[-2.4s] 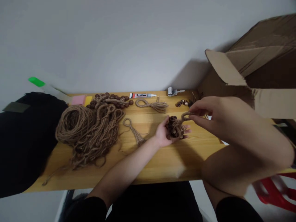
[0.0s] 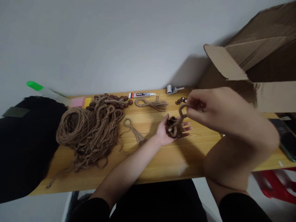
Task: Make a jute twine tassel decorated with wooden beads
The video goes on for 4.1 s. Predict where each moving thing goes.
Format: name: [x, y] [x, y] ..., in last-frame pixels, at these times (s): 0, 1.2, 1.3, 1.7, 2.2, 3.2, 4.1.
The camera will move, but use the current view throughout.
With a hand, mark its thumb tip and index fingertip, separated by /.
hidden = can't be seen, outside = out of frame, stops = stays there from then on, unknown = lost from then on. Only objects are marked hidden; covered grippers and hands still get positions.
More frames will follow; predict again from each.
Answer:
jute tassel with wooden beads: [176, 125] [177, 103] [165, 104] [136, 107] [130, 107] stops
jute tassel with thin loop: [135, 131] [135, 131] [135, 131] [135, 131] [135, 131] [135, 131] [138, 138]
left hand: [169, 115]/[186, 117] [172, 116]/[184, 120] [176, 117]/[185, 121] [180, 120]/[185, 123] [180, 119]/[186, 123] unknown
right hand: [191, 109]/[194, 114] [195, 70]/[200, 77] [169, 75]/[174, 80] [129, 86]/[135, 89] [119, 93]/[124, 95] [140, 74]/[140, 73] [172, 113]/[170, 116]

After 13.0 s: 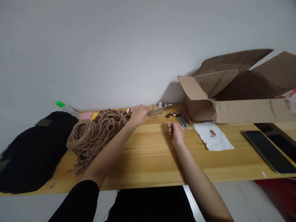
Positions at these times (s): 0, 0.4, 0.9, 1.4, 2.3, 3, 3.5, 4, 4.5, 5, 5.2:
jute tassel with thin loop: hidden hidden hidden hidden hidden [106, 134] [136, 142] [148, 135] stops
jute tassel with thick wrapped loop: [152, 112] [147, 117] [147, 117] [144, 118] [147, 117] stops
left hand: [146, 115]/[147, 114] [137, 107]/[137, 103] [102, 134]/[101, 135] [100, 130]/[99, 132] [98, 137]/[99, 137] [107, 133]/[105, 136] [140, 140]/[137, 140] [149, 133]/[149, 129] [149, 135]/[148, 132] stops
right hand: [171, 122]/[169, 126] [171, 122]/[170, 127] [166, 124]/[165, 130] [146, 117]/[144, 116] [158, 121]/[157, 121] [158, 127]/[156, 129] [156, 124]/[156, 129] [153, 128]/[151, 130] [148, 133]/[150, 134] stops

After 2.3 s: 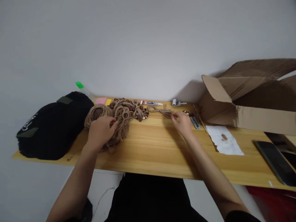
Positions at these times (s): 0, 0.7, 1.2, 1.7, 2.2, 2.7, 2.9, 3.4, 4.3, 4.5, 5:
jute tassel with thin loop: hidden [123, 121] [155, 132] [163, 128] [162, 128] [163, 127] [163, 128] [164, 128] [165, 126] [164, 127] [165, 129]
left hand: [116, 122]/[115, 122] [123, 120]/[120, 122] [159, 130]/[155, 130] [165, 125]/[164, 123] [167, 128]/[163, 125] [168, 128]/[164, 127] [167, 126]/[164, 127] [167, 126]/[164, 127] [167, 126]/[167, 125] [166, 125]/[165, 125] [167, 127]/[165, 128]
right hand: [173, 116]/[171, 116] [172, 122]/[170, 124] [171, 119]/[170, 123] [171, 121]/[167, 124] [165, 126]/[165, 127] [166, 125]/[166, 128] [166, 125]/[167, 128] [166, 128]/[167, 130] [165, 127]/[165, 131] [166, 128]/[164, 131] [166, 129]/[166, 132]

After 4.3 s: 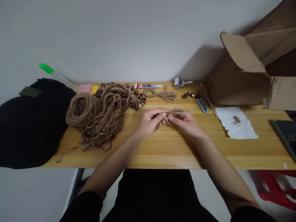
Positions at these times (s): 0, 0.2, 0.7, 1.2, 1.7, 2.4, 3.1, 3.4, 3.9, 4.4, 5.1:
jute tassel with thin loop: [166, 115] [166, 117] [167, 119] [172, 130] [170, 131] [166, 114] [165, 114] [165, 113] [165, 114] [173, 142] [167, 117]
left hand: [170, 115]/[169, 113] [168, 115]/[167, 113] [170, 118]/[167, 117] [173, 132]/[171, 130] [169, 135]/[169, 133] [163, 115]/[165, 114] [162, 115]/[164, 119] [163, 114]/[163, 120] [166, 110]/[164, 118] [173, 144]/[165, 149] [163, 120]/[162, 126]
right hand: [168, 117]/[167, 121] [168, 119]/[166, 121] [168, 120]/[169, 122] [173, 125]/[175, 127] [170, 130]/[171, 132] [170, 116]/[168, 122] [168, 119]/[162, 118] [168, 119]/[163, 120] [169, 115]/[167, 120] [172, 140]/[174, 142] [169, 119]/[167, 123]

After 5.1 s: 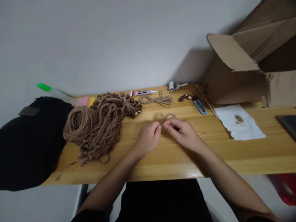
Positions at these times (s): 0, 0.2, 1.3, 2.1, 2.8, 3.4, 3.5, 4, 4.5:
jute tassel with thin loop: [163, 123] [162, 122] [161, 123] [167, 140] [162, 122] [160, 120] [160, 120] [159, 117] [164, 128]
left hand: [159, 127]/[159, 134] [159, 125]/[160, 131] [161, 119]/[160, 128] [163, 141]/[161, 147] [159, 125]/[163, 123] [157, 124]/[159, 128] [157, 124]/[159, 128] [158, 120]/[159, 127] [163, 129]/[160, 139]
right hand: [165, 126]/[163, 130] [166, 126]/[164, 129] [163, 126]/[166, 131] [166, 138]/[171, 142] [165, 125]/[164, 124] [163, 127]/[159, 124] [163, 128]/[159, 124] [163, 127]/[159, 126] [164, 129]/[163, 133]

